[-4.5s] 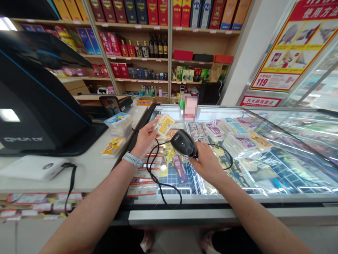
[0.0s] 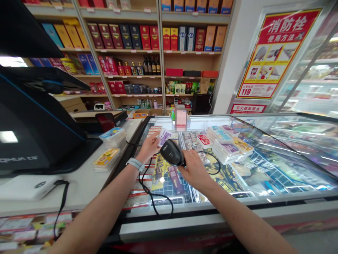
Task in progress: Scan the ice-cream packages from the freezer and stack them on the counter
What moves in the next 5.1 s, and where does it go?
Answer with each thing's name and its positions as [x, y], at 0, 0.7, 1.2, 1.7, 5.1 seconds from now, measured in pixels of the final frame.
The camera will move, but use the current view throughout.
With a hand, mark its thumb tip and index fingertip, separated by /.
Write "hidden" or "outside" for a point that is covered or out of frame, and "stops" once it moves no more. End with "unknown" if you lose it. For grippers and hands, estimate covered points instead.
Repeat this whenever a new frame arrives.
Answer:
purple-label ice-cream package: [165, 138] [158, 135] [158, 135] [157, 134] [106, 155]
red-label ice-cream package: [203, 140] [203, 140] [203, 140] [203, 140] [160, 139]

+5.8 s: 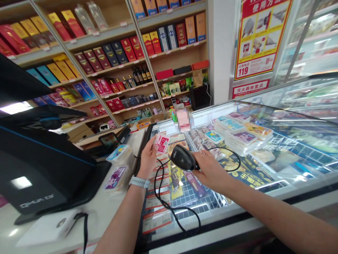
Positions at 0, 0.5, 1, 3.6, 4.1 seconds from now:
red-label ice-cream package: hidden hidden [158, 141] [113, 177] [113, 177]
blue-label ice-cream package: [214, 136] [214, 136] [214, 136] hidden [161, 141]

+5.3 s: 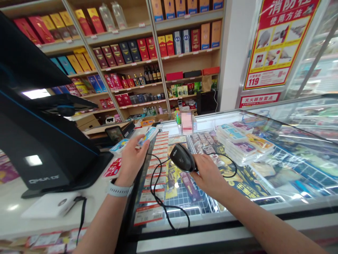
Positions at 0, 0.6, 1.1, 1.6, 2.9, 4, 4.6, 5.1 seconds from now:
black barcode scanner: [183, 158] [181, 158] [185, 153] [188, 149] [195, 157] [202, 141] [184, 159] [192, 141]
blue-label ice-cream package: [148, 135] [114, 164] [111, 165] stops
blue-label ice-cream package: [232, 133] [232, 133] [232, 133] [232, 133] [228, 132] [158, 145] [158, 145] [158, 143]
purple-label ice-cream package: [245, 147] [245, 147] [245, 147] [245, 147] [235, 148] [185, 153] hidden hidden
yellow-label ice-cream package: hidden hidden hidden hidden hidden [196, 155] [203, 150] [210, 146]
yellow-label ice-cream package: [260, 143] [260, 143] [260, 143] [260, 143] [250, 139] [233, 142] stops
left hand: [148, 142]/[145, 137] [119, 167]/[107, 165] [169, 162]/[170, 151] [219, 143]/[216, 132] [263, 168]/[261, 162] [184, 158]/[178, 144] unknown
right hand: [194, 169]/[189, 164] [192, 169]/[188, 165] [194, 165]/[191, 161] [197, 163]/[195, 152] [210, 172]/[205, 165] [204, 153]/[203, 144] [190, 175]/[185, 159] [191, 153]/[191, 151]

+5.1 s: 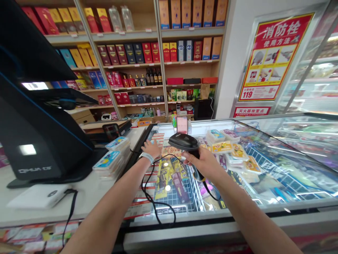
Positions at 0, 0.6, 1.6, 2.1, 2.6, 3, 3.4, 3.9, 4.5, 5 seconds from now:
black barcode scanner: [184, 143] [189, 148] [182, 155] [183, 155] [185, 153] [193, 146] [198, 142] [197, 144] [192, 146] [187, 152]
blue-label ice-cream package: [154, 143] [161, 146] [158, 141] [142, 141] [144, 159] [147, 157] [144, 158] stops
purple-label ice-cream package: hidden [186, 155] [186, 155] [186, 155] [186, 155] [186, 155] [186, 155] [187, 150] [164, 147] [156, 146]
left hand: [164, 147]/[158, 141] [161, 154]/[160, 140] [158, 151]/[156, 136] [144, 149]/[139, 135] [147, 164]/[140, 161] [151, 159]/[146, 156] [176, 155]/[173, 148] [189, 155]/[185, 149] [169, 154]/[165, 141] [149, 145]/[161, 145]
right hand: [183, 154]/[183, 152] [188, 158]/[187, 156] [184, 166]/[185, 161] [185, 166]/[185, 160] [186, 164]/[187, 157] [193, 156]/[193, 151] [197, 151]/[198, 150] [195, 152]/[197, 150] [191, 156]/[192, 150] [187, 163]/[188, 156]

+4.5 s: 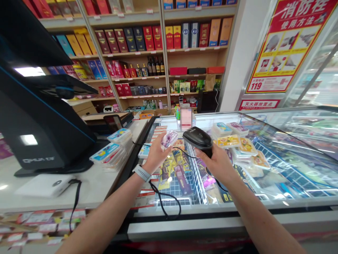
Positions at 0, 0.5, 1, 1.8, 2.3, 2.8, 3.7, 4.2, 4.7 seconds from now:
black barcode scanner: [198, 139] [193, 145] [186, 149] stops
purple-label ice-cream package: [170, 139] [161, 138] [160, 139] [160, 138] [142, 148] [151, 148] stops
left hand: [172, 147]/[168, 134] [152, 137]/[164, 137] [151, 137]/[162, 137] [150, 136]/[161, 137] [145, 148]/[141, 149] [155, 152]/[147, 148] unknown
right hand: [197, 150]/[198, 144] [193, 157]/[193, 150] [188, 161]/[190, 157] [187, 163]/[188, 157] [189, 161]/[190, 155] [189, 162]/[191, 158] [189, 159]/[190, 148] [188, 161]/[190, 152] [188, 161]/[189, 155]

